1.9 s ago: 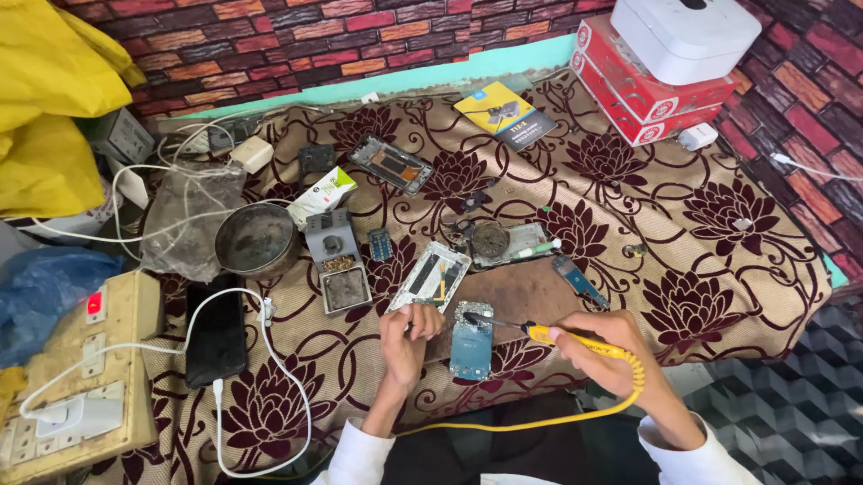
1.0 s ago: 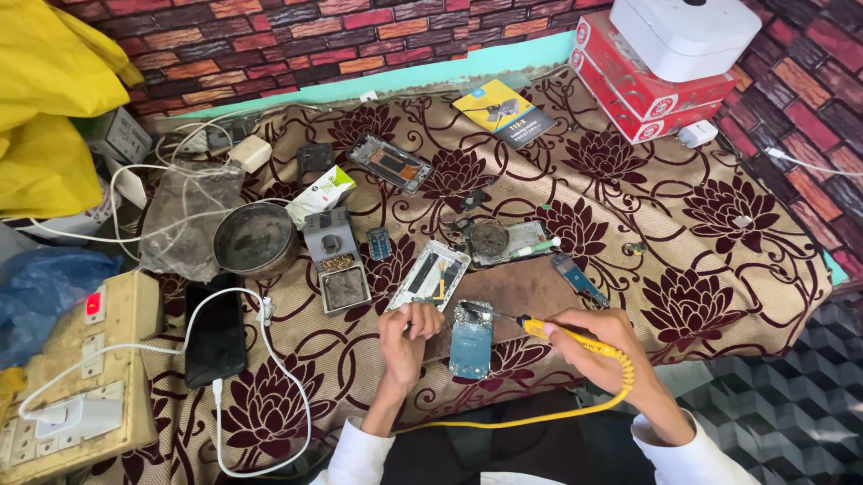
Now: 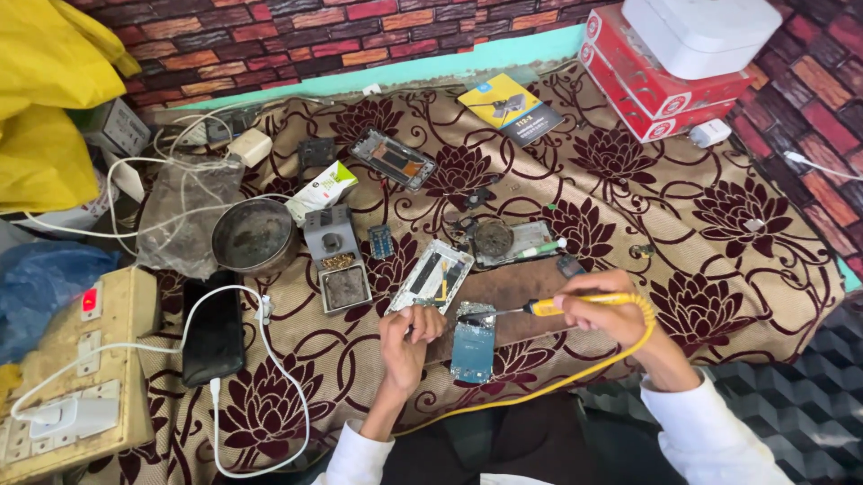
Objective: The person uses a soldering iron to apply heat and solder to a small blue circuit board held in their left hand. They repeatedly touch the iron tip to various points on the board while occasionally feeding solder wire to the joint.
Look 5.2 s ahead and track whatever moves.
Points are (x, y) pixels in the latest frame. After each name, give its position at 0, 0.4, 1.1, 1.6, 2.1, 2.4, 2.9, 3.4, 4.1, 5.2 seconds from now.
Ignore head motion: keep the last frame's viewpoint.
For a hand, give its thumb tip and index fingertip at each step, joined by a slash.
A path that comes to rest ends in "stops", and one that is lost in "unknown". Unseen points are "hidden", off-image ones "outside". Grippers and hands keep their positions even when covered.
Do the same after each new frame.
yellow soldering iron: (550, 307) (552, 278) (553, 276) (550, 288) (554, 305) (560, 347) (551, 381) (519, 402) (540, 382) (568, 338)
right hand: (565, 306)/(560, 310) (564, 266)/(560, 275) (562, 265)/(561, 277) (560, 278)/(569, 297) (569, 299)/(569, 314) (577, 350)/(567, 347) (564, 391)/(566, 378) (524, 415)/(529, 401) (550, 395)/(547, 386) (580, 350)/(572, 328)

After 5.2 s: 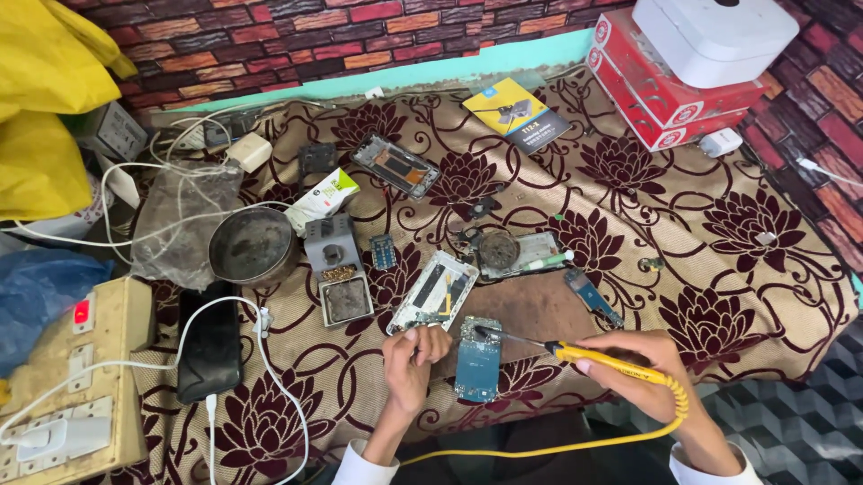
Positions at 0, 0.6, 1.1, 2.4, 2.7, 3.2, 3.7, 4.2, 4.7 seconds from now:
yellow soldering iron: (573, 354) (580, 352) (578, 349) (568, 322) (566, 327) (573, 329) (583, 325) (574, 323) (568, 321)
right hand: (586, 367)/(577, 344) (599, 363)/(597, 347) (600, 357)/(592, 348) (586, 323)/(583, 331) (582, 330)/(576, 334) (590, 331)/(582, 334) (599, 327)/(596, 332) (591, 325)/(590, 334) (585, 321)/(588, 336)

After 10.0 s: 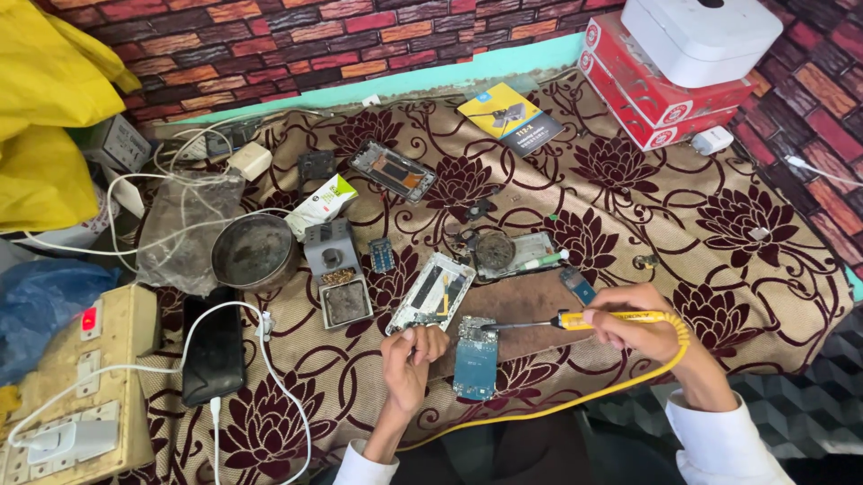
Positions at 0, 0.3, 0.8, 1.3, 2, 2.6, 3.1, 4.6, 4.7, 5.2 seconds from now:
yellow soldering iron: (574, 321) (559, 321) (561, 322) (560, 319) (563, 321) (575, 324) (559, 394) (540, 415) (536, 409) (543, 415)
large blue phone circuit board: (475, 360) (475, 360) (475, 360) (475, 360) (475, 360) (475, 360) (473, 362) (492, 341) stops
right hand: (592, 322)/(592, 332) (575, 323)/(577, 334) (577, 323)/(582, 336) (577, 321)/(579, 333) (579, 323)/(581, 334) (594, 326)/(596, 338) (572, 400)/(568, 395) (549, 420)/(549, 406) (546, 417)/(546, 405) (552, 425)/(555, 410)

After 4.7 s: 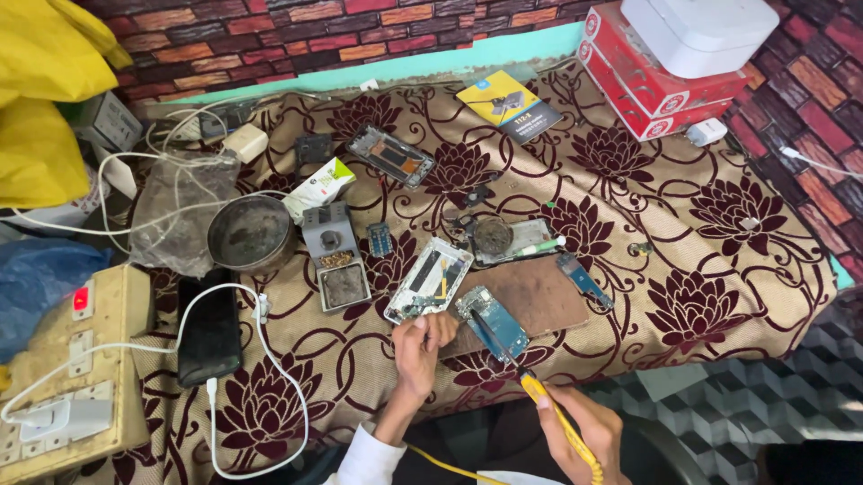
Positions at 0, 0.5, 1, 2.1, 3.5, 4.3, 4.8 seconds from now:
yellow soldering iron: (535, 389) (542, 395) (550, 381) (563, 388) (537, 387) (539, 401) (537, 400)
right hand: (546, 398)/(545, 385) (550, 405)/(554, 390) (562, 391)/(561, 379) (574, 399)/(572, 380) (545, 397)/(547, 382) (545, 411)/(551, 397) (544, 408)/(548, 393)

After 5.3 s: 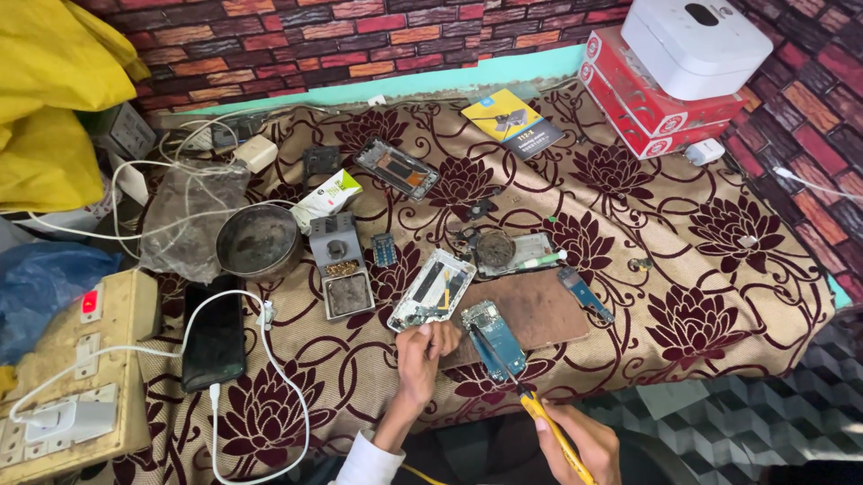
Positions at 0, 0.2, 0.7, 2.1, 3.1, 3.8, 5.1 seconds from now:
yellow soldering iron: (534, 407) (532, 403) (531, 393) (546, 403) (544, 405) (558, 396) (565, 385)
right hand: (542, 416)/(546, 402) (540, 412)/(544, 400) (539, 403)/(541, 388) (556, 416)/(556, 399) (553, 416)/(556, 400) (570, 408)/(572, 392) (578, 395)/(572, 393)

